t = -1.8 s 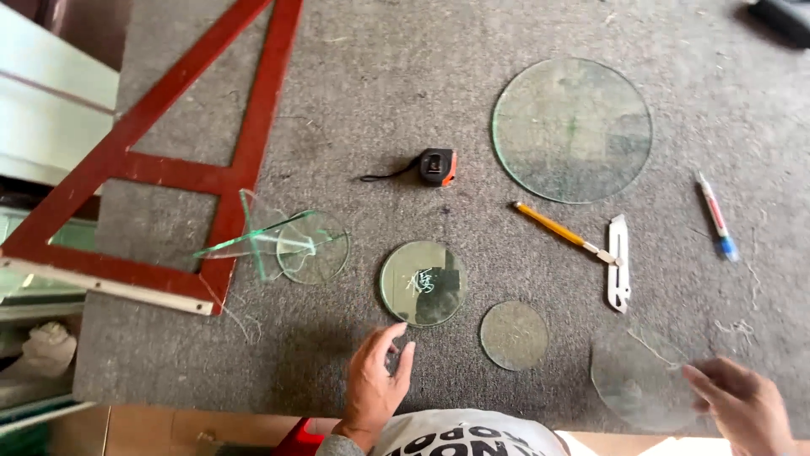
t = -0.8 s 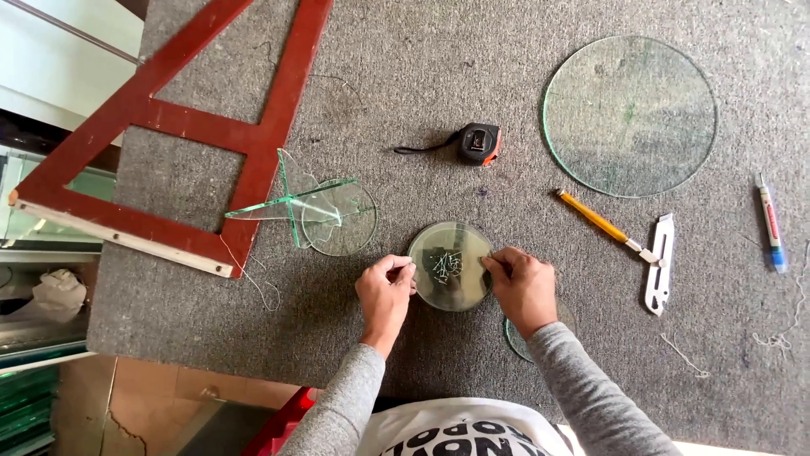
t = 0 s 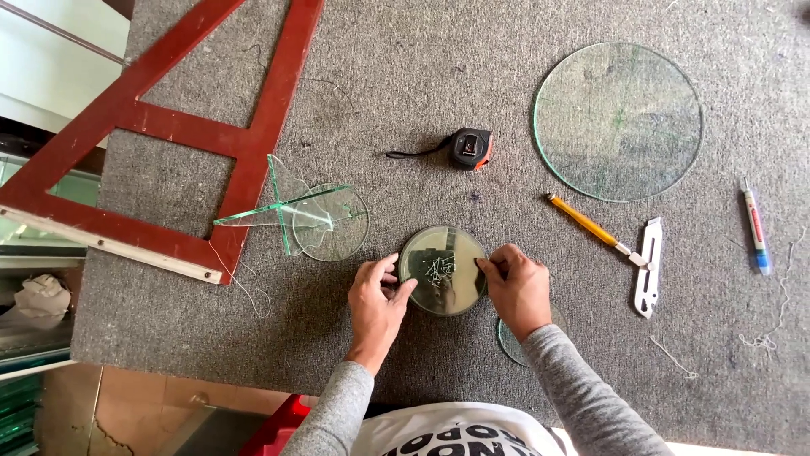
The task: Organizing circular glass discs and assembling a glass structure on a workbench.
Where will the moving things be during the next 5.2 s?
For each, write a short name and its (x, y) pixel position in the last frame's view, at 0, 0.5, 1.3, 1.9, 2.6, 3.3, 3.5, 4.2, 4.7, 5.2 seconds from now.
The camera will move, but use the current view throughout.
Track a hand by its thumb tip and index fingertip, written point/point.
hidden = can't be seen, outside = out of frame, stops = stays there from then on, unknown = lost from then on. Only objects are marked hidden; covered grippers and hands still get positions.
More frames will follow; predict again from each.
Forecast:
crossed glass stand with round base: (301, 215) (301, 215) (301, 215) (301, 215) (305, 207) (434, 278) (443, 280) stops
left hand: (410, 281)/(395, 261) (445, 308)/(397, 244) (444, 310)/(395, 242) (410, 313)/(367, 263) (279, 213)/(278, 203) (408, 281)/(417, 275) (423, 285)/(431, 281) (425, 282)/(433, 276) (427, 283)/(433, 275) (387, 309)/(342, 235)
right hand: (481, 265)/(489, 271) (485, 276)/(498, 262) (481, 275)/(495, 263) (517, 282)/(519, 273) (554, 360)/(596, 343) (560, 357)/(584, 344) (563, 358)/(586, 346) (562, 358)/(585, 345) (563, 357)/(585, 345) (546, 357)/(598, 340)

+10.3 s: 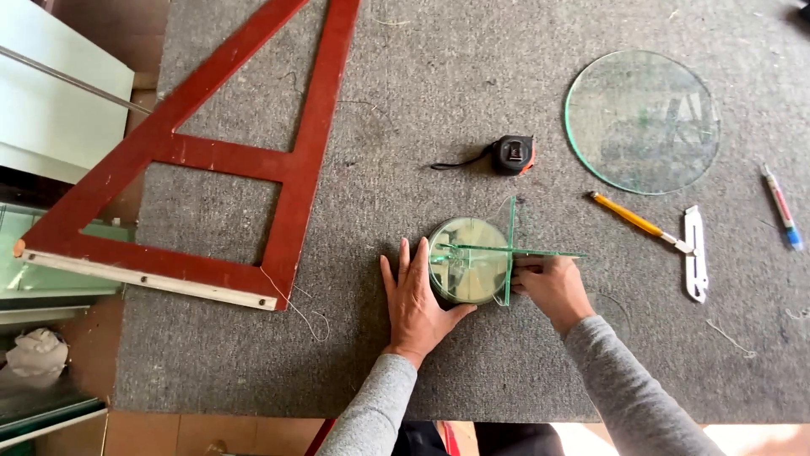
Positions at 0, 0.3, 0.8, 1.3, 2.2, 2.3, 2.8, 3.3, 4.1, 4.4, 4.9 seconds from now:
crossed glass stand with round base: (496, 253) (496, 253) (496, 253) (496, 253) (496, 253) (496, 253) (496, 253) (478, 244) stops
left hand: (477, 311)/(423, 242) (465, 309)/(413, 235) (430, 299)/(419, 210) (426, 290)/(410, 212) (440, 303)/(423, 218) (439, 295)/(424, 209) (452, 308)/(427, 218) (477, 285)/(438, 200) (442, 295)/(440, 209) (438, 304)/(435, 214) (437, 293)/(441, 208)
right hand: (519, 279)/(510, 265) (511, 265)/(504, 251) (518, 272)/(513, 262) (508, 272)/(503, 250) (553, 312)/(562, 276) (581, 345)/(595, 316) (592, 380)/(624, 362) (593, 381)/(621, 364) (560, 318)/(578, 271) (506, 284)/(511, 223) (490, 286)/(500, 218)

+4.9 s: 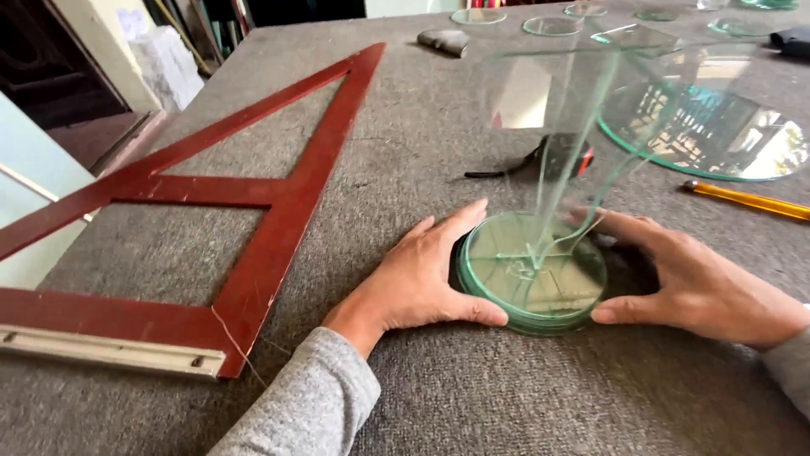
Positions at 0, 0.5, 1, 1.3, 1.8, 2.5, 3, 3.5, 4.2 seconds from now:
crossed glass stand with round base: (559, 165) (559, 165) (559, 165) (559, 165) (559, 165) (559, 165) (559, 165) (411, 98) (340, 102)
left hand: (505, 324)/(483, 199) (505, 322)/(480, 193) (513, 318)/(490, 190) (513, 323)/(491, 191) (518, 322)/(495, 214) (521, 306)/(483, 185) (609, 229)/(468, 124) (457, 136)/(396, 107) (369, 125)/(316, 115)
right hand: (590, 317)/(569, 215) (584, 309)/(560, 218) (593, 288)/(577, 209) (596, 307)/(575, 206) (596, 304)/(582, 207) (609, 291)/(580, 202) (615, 263)/(581, 205) (590, 278)/(574, 208) (522, 335)/(511, 221)

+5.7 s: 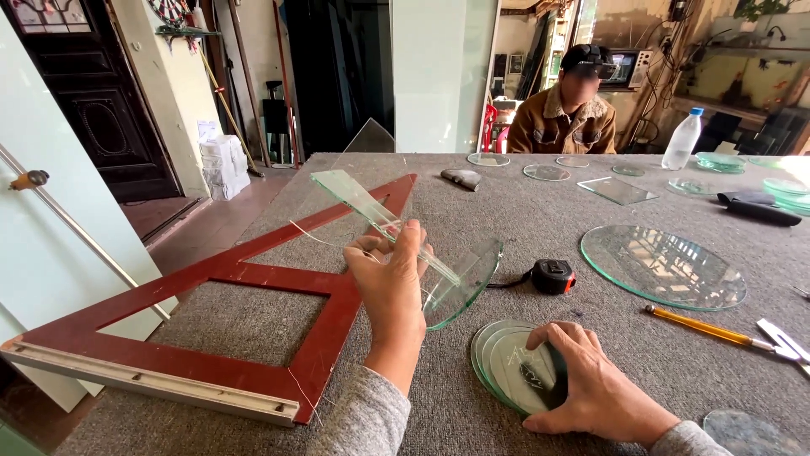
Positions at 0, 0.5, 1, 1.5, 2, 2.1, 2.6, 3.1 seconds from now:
thin round glass disc with white marking: (532, 367) (529, 360) (535, 364) (576, 301) (573, 307) (541, 305) (401, 372) (419, 367)
crossed glass stand with round base: (392, 234) (368, 245) (315, 240) (391, 241) (387, 228) (379, 221) (351, 212) (407, 294)
left hand: (409, 225)/(379, 245) (372, 224)/(374, 234) (317, 218)/(310, 247) (405, 219)/(390, 244) (406, 221)/(369, 238) (392, 211)/(357, 230) (371, 214)/(333, 209) (427, 313)/(385, 293)
right hand: (529, 430)/(532, 357) (542, 396)/(530, 340) (537, 412)/(533, 349) (632, 294)/(613, 294) (643, 302)/(638, 305) (601, 303)/(595, 303) (431, 405)/(436, 399) (487, 398)/(496, 313)

